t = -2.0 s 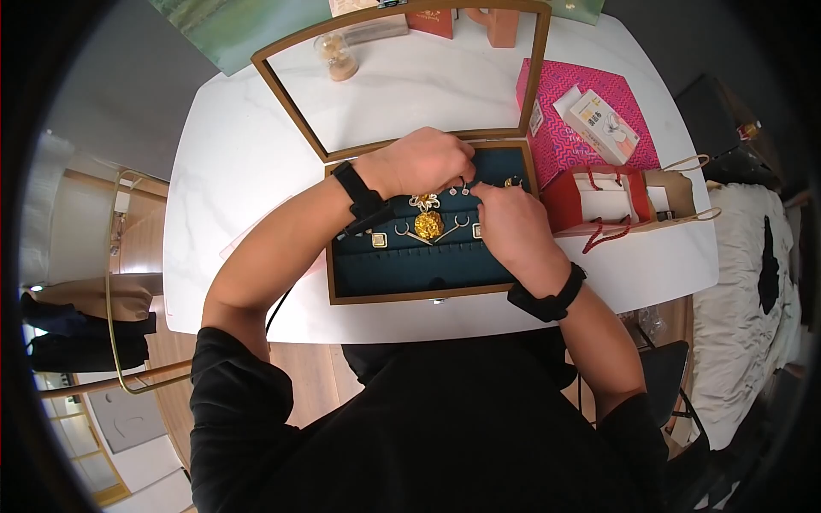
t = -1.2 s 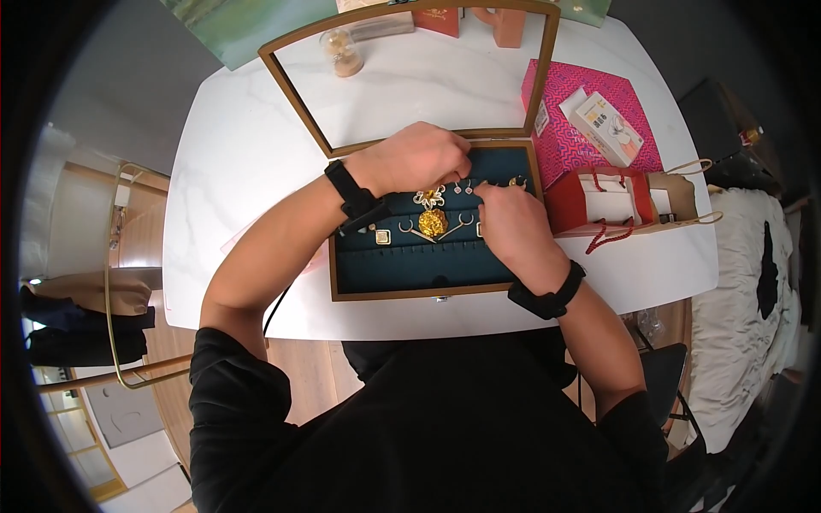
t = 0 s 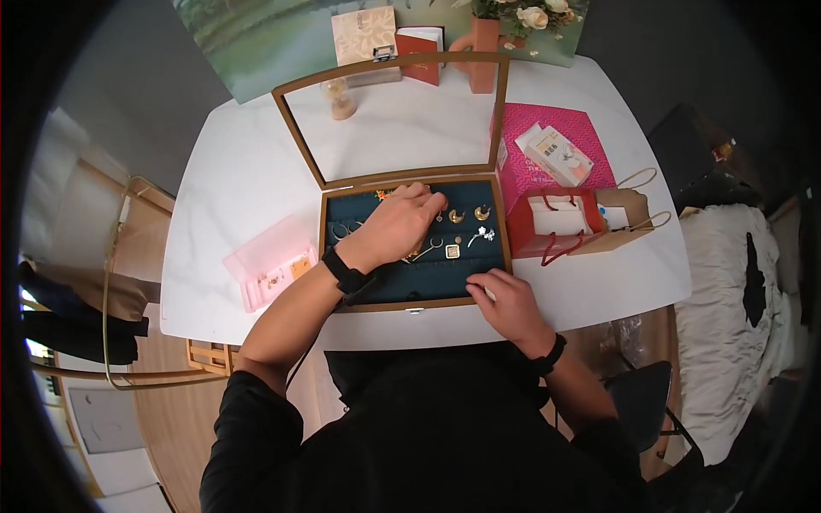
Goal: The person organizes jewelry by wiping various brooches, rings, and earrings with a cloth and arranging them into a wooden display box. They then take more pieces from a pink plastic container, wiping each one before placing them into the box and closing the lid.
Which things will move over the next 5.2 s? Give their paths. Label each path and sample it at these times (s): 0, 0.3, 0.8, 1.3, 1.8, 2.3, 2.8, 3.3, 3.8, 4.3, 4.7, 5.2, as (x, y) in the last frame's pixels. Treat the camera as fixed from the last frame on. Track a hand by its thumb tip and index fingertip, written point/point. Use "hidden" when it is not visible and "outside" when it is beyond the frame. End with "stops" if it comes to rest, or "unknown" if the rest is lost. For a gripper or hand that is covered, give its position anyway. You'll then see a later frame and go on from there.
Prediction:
small white wiping cloth: (490, 295) (490, 295) (490, 295) (491, 294) (501, 286) (457, 288) hidden hidden hidden hidden hidden hidden
round silver stud earring: hidden hidden hidden hidden hidden hidden hidden (247, 280) (251, 291) (250, 293) (276, 293) (333, 270)
round silver stud earring: hidden hidden hidden hidden hidden hidden hidden hidden hidden (273, 277) (279, 251) (373, 278)
left hand: (418, 222)/(441, 205) (420, 225)/(441, 208) (421, 223)/(440, 208) (381, 330)/(371, 326) (260, 290)/(257, 281) (268, 290)/(268, 280) (265, 285)/(264, 279) (248, 286)/(246, 279) (248, 296)/(247, 288) (245, 295)/(246, 287) (271, 296)/(272, 291) (325, 276)/(328, 269)
right hand: (472, 288)/(472, 281) (472, 289)/(473, 283) (471, 288)/(472, 283) (471, 288)/(472, 282) (483, 280)/(483, 277) (443, 280)/(442, 273) (340, 293)/(336, 286) (287, 273)/(283, 274) (287, 276)/(289, 277) (283, 273)/(281, 271) (285, 252)/(289, 249) (377, 283)/(379, 278)

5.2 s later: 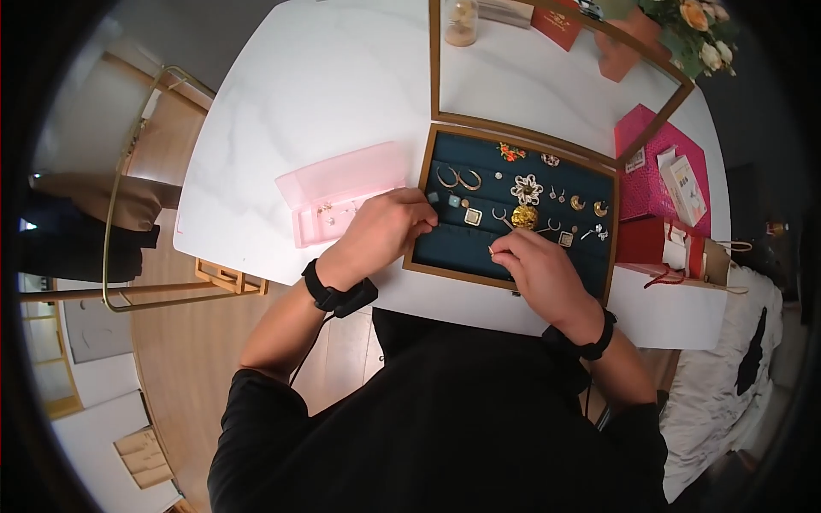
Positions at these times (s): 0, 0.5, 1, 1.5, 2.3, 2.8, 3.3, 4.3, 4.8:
round silver stud earring: (491, 250) (495, 255) (465, 251) (443, 237) (434, 227) (439, 229) (437, 230) hidden hidden
left hand: (424, 227)/(431, 221) (422, 230)/(426, 224) (418, 233)/(424, 225) (440, 248)/(437, 232) (427, 232)/(432, 223) (431, 232)/(436, 224) (431, 235)/(435, 225) (304, 218)/(303, 211) (322, 228)/(325, 217)
right hand: (496, 258)/(498, 251) (502, 264)/(504, 256) (469, 252)/(473, 250) (447, 235)/(453, 236) (465, 226)/(461, 231) (499, 245)/(496, 247) (496, 248)/(494, 249) (419, 204)/(420, 202) (405, 194)/(405, 195)

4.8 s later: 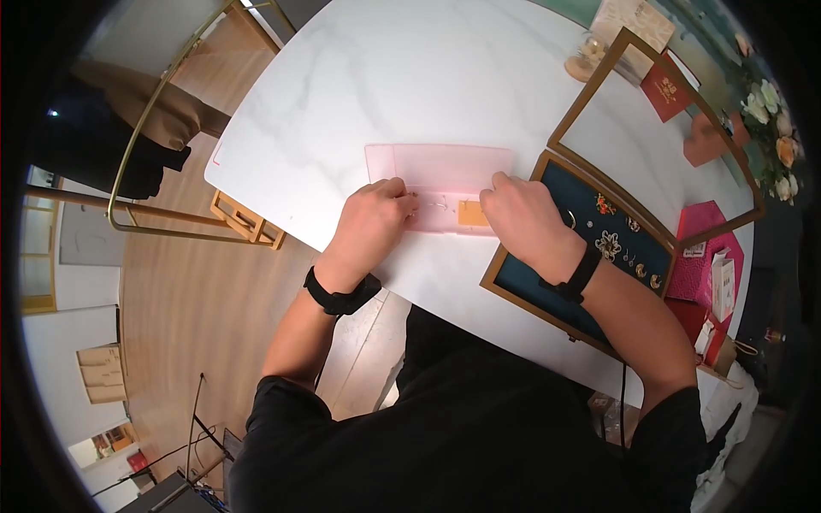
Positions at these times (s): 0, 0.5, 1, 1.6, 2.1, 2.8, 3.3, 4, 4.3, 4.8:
small white wiping cloth: hidden hidden hidden (549, 241) (594, 314) (586, 321) hidden hidden hidden hidden
tiny crystal stud earring: hidden hidden hidden (397, 207) (533, 280) (538, 266) stops
tiny crystal stud earring: hidden hidden hidden (527, 238) (576, 301) (574, 300) (570, 297) (552, 270) (548, 267) (543, 266)
left hand: (403, 215)/(410, 204) (405, 211)/(412, 199) (406, 212)/(409, 202) (390, 208)/(394, 202) (522, 281)/(533, 277) (530, 266)/(542, 260) (529, 268)/(538, 264) (514, 272)/(526, 261) (498, 272)/(511, 261) unknown
right hand: (502, 210)/(502, 212) (518, 196)/(517, 199) (506, 205)/(504, 207) (534, 240)/(536, 238) (577, 305)/(577, 299) (572, 309)/(573, 298) (566, 302)/(570, 295) (550, 276)/(551, 269) (547, 272)/(547, 266) (541, 274)/(544, 265)

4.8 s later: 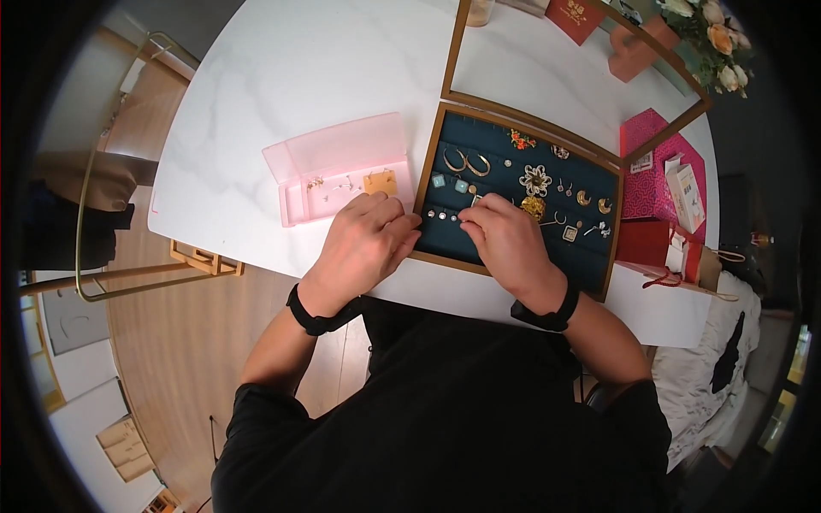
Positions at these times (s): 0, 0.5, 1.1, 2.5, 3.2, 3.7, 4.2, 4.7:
small white wiping cloth: hidden hidden (526, 271) (505, 260) (509, 264) (509, 268) (539, 252) (524, 246)
small red stud earring: hidden hidden (313, 184) (443, 251) (461, 255) (466, 258) (501, 236) (499, 234)
right hand: (464, 227)/(464, 218) (484, 244)/(487, 231) (503, 266)/(505, 255) (464, 256)/(465, 241) (464, 259)/(468, 246) (469, 262)/(475, 251) (508, 244)/(511, 234) (503, 238)/(506, 229)

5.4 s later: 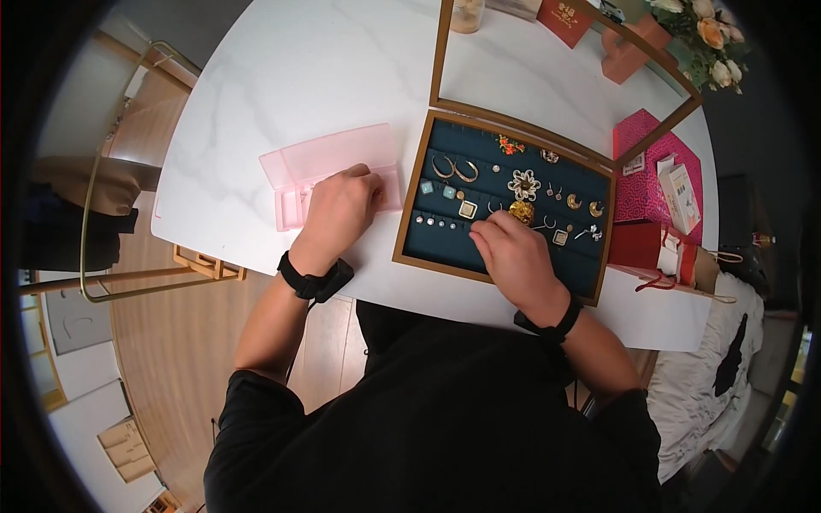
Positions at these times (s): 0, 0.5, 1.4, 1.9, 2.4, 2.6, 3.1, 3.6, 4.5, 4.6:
small white wiping cloth: hidden hidden hidden (524, 252) (530, 261) (523, 268) (554, 267) stops
small red stud earring: hidden hidden (372, 185) (477, 229) (488, 242) (485, 255) (459, 239) (463, 229) stops
left hand: (374, 194)/(375, 190) (374, 192)/(375, 191) (364, 190)/(371, 185) (467, 228)/(475, 220) (482, 247)/(490, 235) (480, 261)/(487, 249) (459, 246)/(463, 236) (463, 238)/(465, 232) stops
right hand: (474, 238)/(479, 235) (476, 240)/(479, 228) (478, 239)/(483, 234) (483, 245)/(479, 238) (497, 250)/(498, 242) (494, 260)/(494, 251) (527, 259)/(529, 252) (542, 259)/(544, 254) stops

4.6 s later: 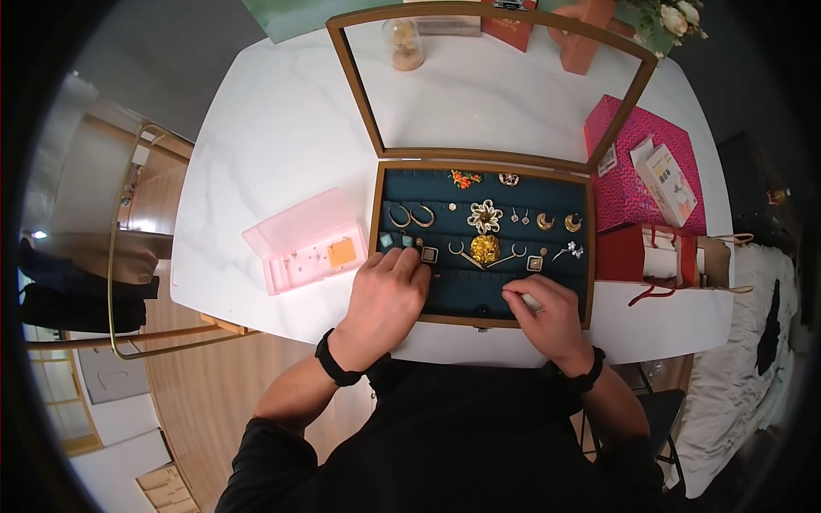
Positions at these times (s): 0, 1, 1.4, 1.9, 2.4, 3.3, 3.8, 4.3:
pink plastic container: (307, 242) (307, 242) (307, 242) (307, 242) (307, 242) (307, 242) (306, 264) (312, 266)
small white wiping cloth: (530, 301) (529, 302) (528, 302) (531, 301) (514, 309) hidden hidden (303, 261)
tiny gold stud earring: hidden hidden hidden hidden (285, 256) (283, 270) stops
left hand: (419, 283)/(417, 281) (418, 284)/(420, 277) (417, 285)/(418, 278) (404, 298)/(405, 289) (294, 298)/(288, 288) (285, 292)/(279, 287) (286, 292)/(282, 285) (276, 277)/(277, 274)
right hand: (508, 294)/(510, 289) (506, 295)/(508, 288) (506, 295)/(508, 288) (508, 296)/(509, 290) (493, 300)/(489, 294) (299, 279)/(300, 277) (299, 276)/(303, 273) (297, 268)/(299, 263)

